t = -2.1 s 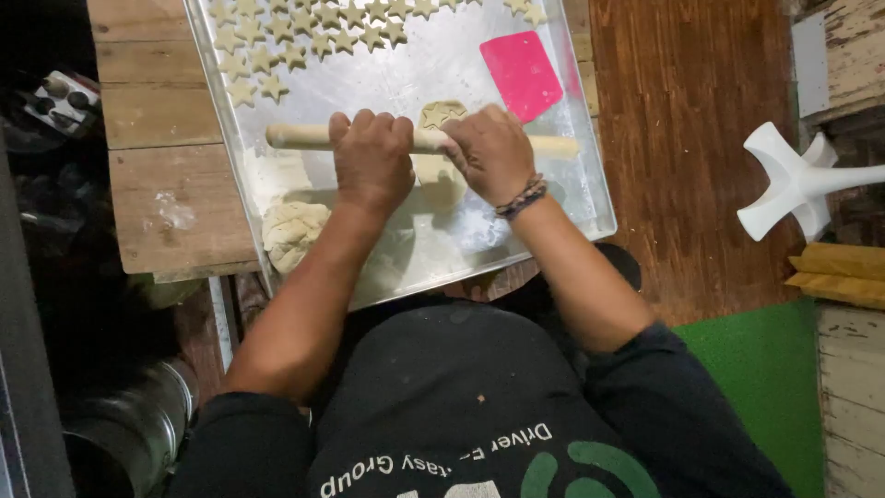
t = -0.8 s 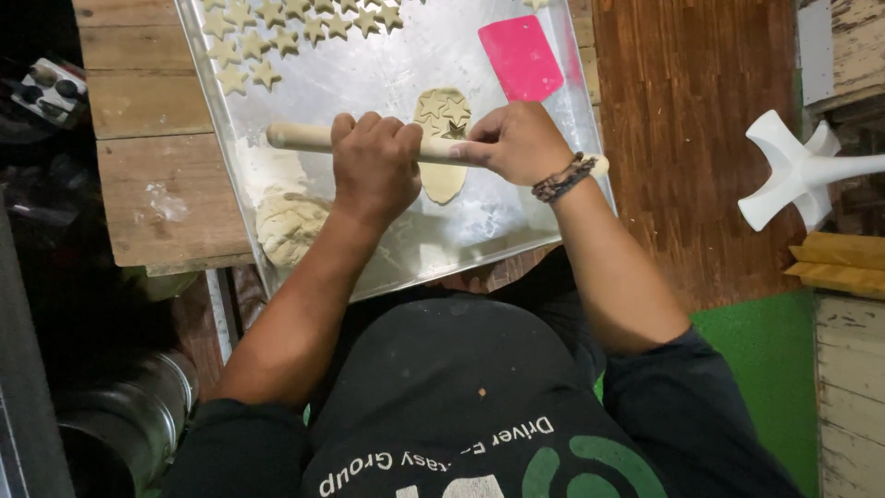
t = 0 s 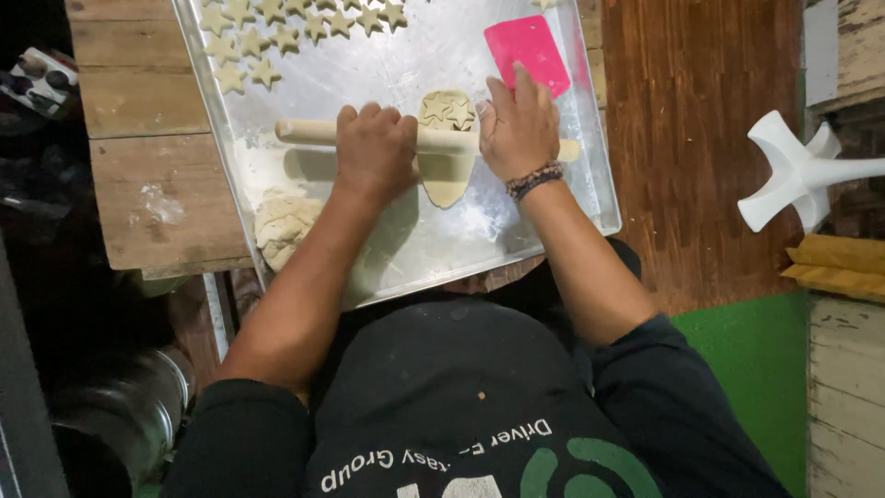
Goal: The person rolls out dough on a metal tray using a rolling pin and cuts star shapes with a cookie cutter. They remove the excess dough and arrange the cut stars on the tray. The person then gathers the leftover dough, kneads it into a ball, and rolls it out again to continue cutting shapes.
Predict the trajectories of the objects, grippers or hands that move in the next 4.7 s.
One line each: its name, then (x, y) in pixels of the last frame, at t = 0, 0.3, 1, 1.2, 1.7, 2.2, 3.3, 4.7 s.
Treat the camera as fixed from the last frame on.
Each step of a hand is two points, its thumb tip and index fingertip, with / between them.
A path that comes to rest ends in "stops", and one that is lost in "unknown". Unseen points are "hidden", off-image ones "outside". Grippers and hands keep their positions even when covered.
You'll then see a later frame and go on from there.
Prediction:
wooden rolling pin: (429, 140) (428, 130) (429, 147) (429, 137) (428, 137) (427, 128) (421, 161) (421, 210)
metal star cookie cutter: (463, 127) (463, 127) (463, 127) (463, 127) (463, 127) (463, 127) (463, 127) (444, 163)
left hand: (406, 152)/(402, 145) (419, 143)/(424, 81) (410, 179)/(424, 109) (437, 162)/(427, 90) (440, 136)/(432, 88) (439, 110)/(428, 70) (410, 159)/(414, 159) (415, 207)/(414, 207)
right hand: (487, 106)/(489, 83) (485, 80)/(489, 59) (482, 113)/(490, 80) (483, 95)/(492, 61) (483, 96)/(493, 63) (485, 74)/(493, 46) (480, 141)/(477, 107) (446, 168)/(448, 119)

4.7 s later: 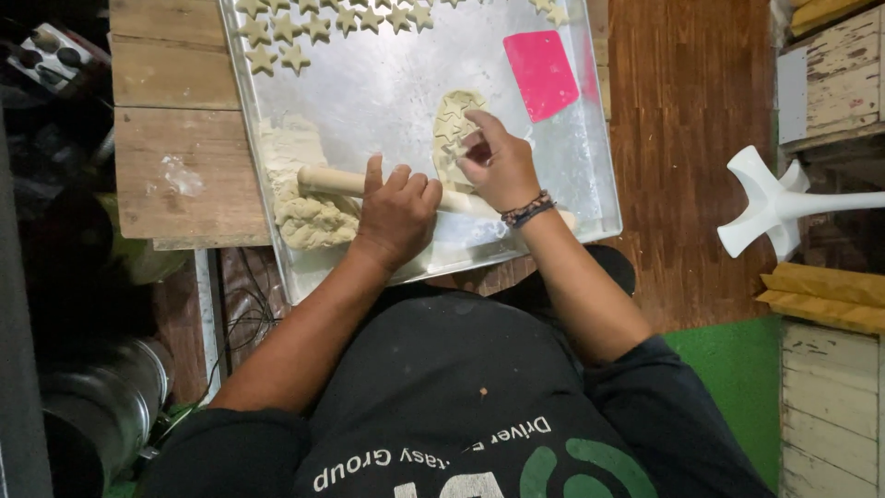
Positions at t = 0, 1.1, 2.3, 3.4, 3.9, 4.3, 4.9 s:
wooden rolling pin: (436, 199) (435, 197) (436, 198) (429, 150) (432, 140) (431, 134) (429, 127)
left hand: (430, 197)/(429, 196) (428, 195)/(428, 197) (430, 194)/(429, 195) (418, 186)/(424, 130) (416, 175)/(431, 115) (402, 166)/(435, 96) (406, 163)/(437, 94)
right hand: (461, 162)/(467, 114) (443, 164)/(464, 119) (442, 163)/(465, 120) (479, 124)/(485, 89) (477, 109)/(483, 70) (474, 96)/(483, 66) (479, 106)/(485, 64)

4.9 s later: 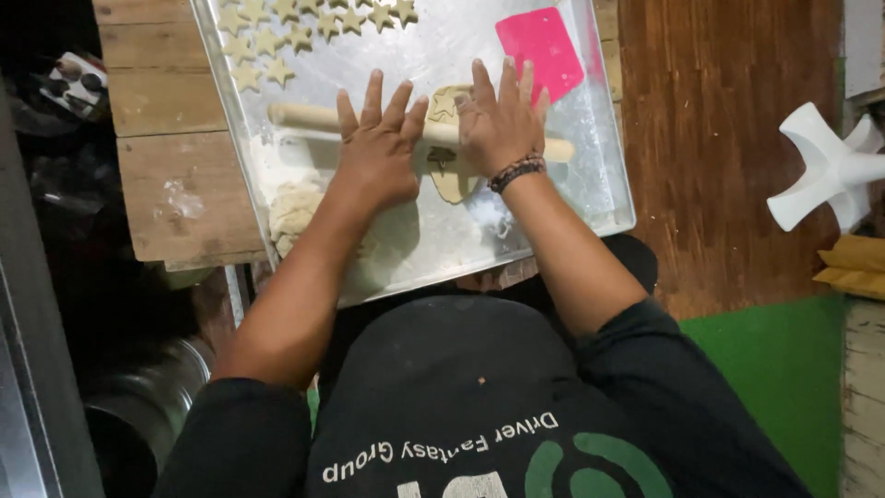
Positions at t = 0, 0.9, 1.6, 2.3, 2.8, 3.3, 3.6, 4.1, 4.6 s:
wooden rolling pin: (420, 131) (420, 164) (421, 216) (423, 214) (427, 213) (428, 213) (427, 214) (429, 212) (431, 180)
metal star cookie cutter: (441, 156) (441, 156) (443, 150) (469, 173) stops
left hand: (398, 172)/(427, 97) (408, 160)/(410, 166) (413, 205)/(421, 217) (420, 208)/(425, 213) (420, 207)/(425, 212) (421, 208)/(426, 213) (421, 206)/(425, 213) (421, 206)/(427, 210) (418, 183)/(424, 177)
right hand: (471, 105)/(476, 59) (470, 131)/(467, 91) (457, 148)/(451, 95) (477, 173)/(482, 121) (474, 172)/(490, 120) (469, 172)/(488, 120) (469, 171)/(489, 120) (488, 188)/(510, 125) (496, 155)/(513, 131)

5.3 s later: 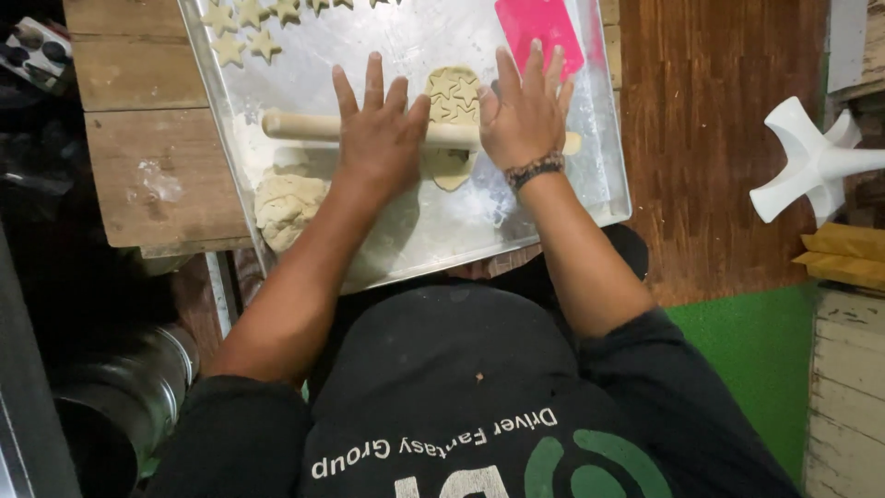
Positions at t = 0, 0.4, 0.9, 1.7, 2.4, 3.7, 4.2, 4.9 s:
wooden rolling pin: (420, 133) (424, 133) (424, 136) (421, 132) (416, 153) (419, 208) stops
metal star cookie cutter: (458, 152) (458, 152) (458, 152) (458, 152) (458, 152) (450, 176) stops
left hand: (395, 151)/(425, 103) (404, 159)/(435, 89) (403, 161)/(433, 91) (399, 153)/(431, 76) (412, 151)/(412, 154) (417, 198)/(418, 203) stops
right hand: (485, 90)/(500, 51) (482, 89)/(502, 53) (480, 90)/(502, 51) (479, 83)/(501, 43) (490, 132)/(503, 84) (457, 180)/(471, 128) (451, 180)/(472, 124) (452, 181)/(480, 127)

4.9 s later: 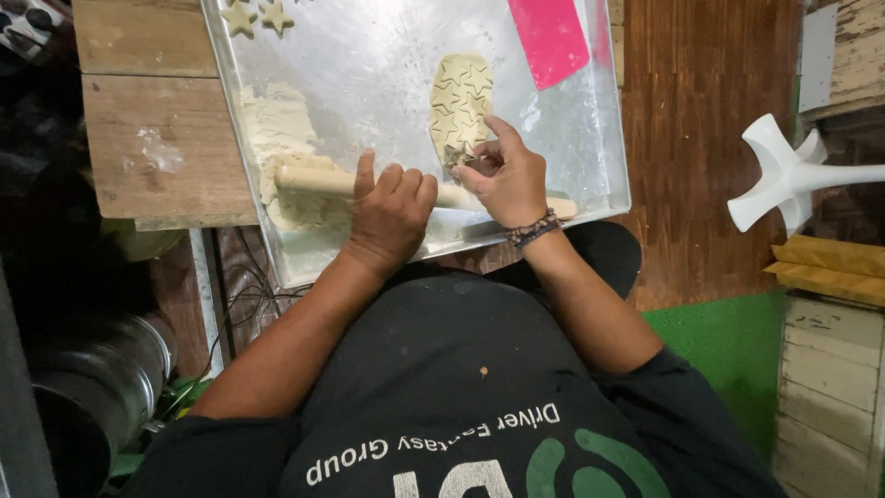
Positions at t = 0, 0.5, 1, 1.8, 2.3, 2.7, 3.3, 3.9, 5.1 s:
wooden rolling pin: (425, 192) (432, 164) (435, 153) (435, 149) (436, 139) (436, 153) (435, 154) (434, 165) (419, 172)
left hand: (424, 184)/(425, 188) (416, 165)/(421, 167) (414, 176)/(433, 122) (413, 172)/(438, 100) (416, 160)/(442, 81) (415, 185)/(442, 114) (410, 192)/(442, 124) (407, 203)/(435, 136) (396, 200)/(414, 160)
right hand: (458, 168)/(488, 116) (505, 137)/(510, 121) (496, 115)/(505, 78) (488, 102)/(503, 62) (492, 87)/(513, 48) (485, 117)/(514, 65) (483, 126)/(510, 84) (470, 156)/(485, 117) (458, 160)/(468, 124)

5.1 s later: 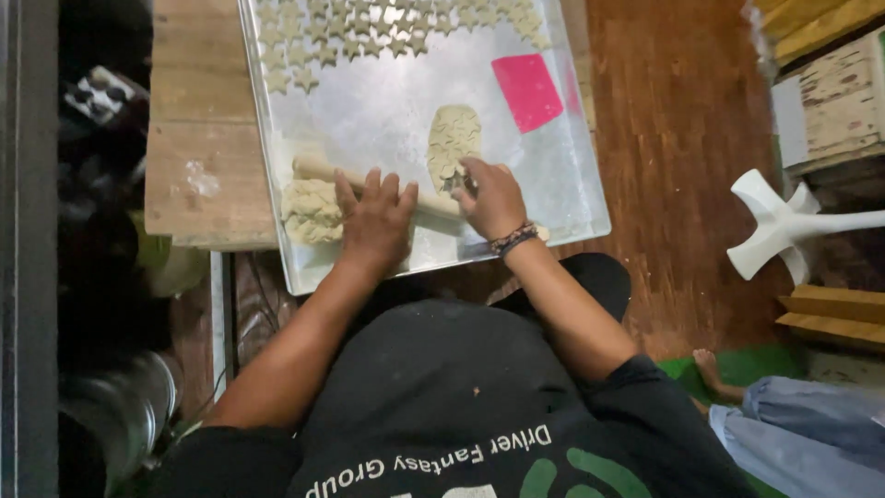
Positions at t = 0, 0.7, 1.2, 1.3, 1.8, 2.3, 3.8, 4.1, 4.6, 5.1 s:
metal star cookie cutter: (455, 181) (479, 164) (490, 165) (490, 166) (490, 163) (486, 167) (528, 171) stops
cut dough star: hidden (477, 168) (486, 167) (486, 167) (451, 145) (331, 81) stops
left hand: (398, 224)/(414, 188) (444, 196)/(450, 172) (483, 187)/(479, 166) (485, 188)/(481, 165) (455, 154)/(455, 143) (325, 79)/(328, 83) (385, 107)/(384, 112) (431, 126)/(435, 117) (451, 112)/(454, 111) (427, 143)/(438, 136)
right hand: (454, 192)/(462, 162) (489, 168)/(489, 169) (491, 165)/(489, 165) (492, 165)/(488, 167) (496, 167)/(492, 169) (493, 173)/(487, 177) (519, 177)/(532, 163) (481, 188)/(486, 177) stops

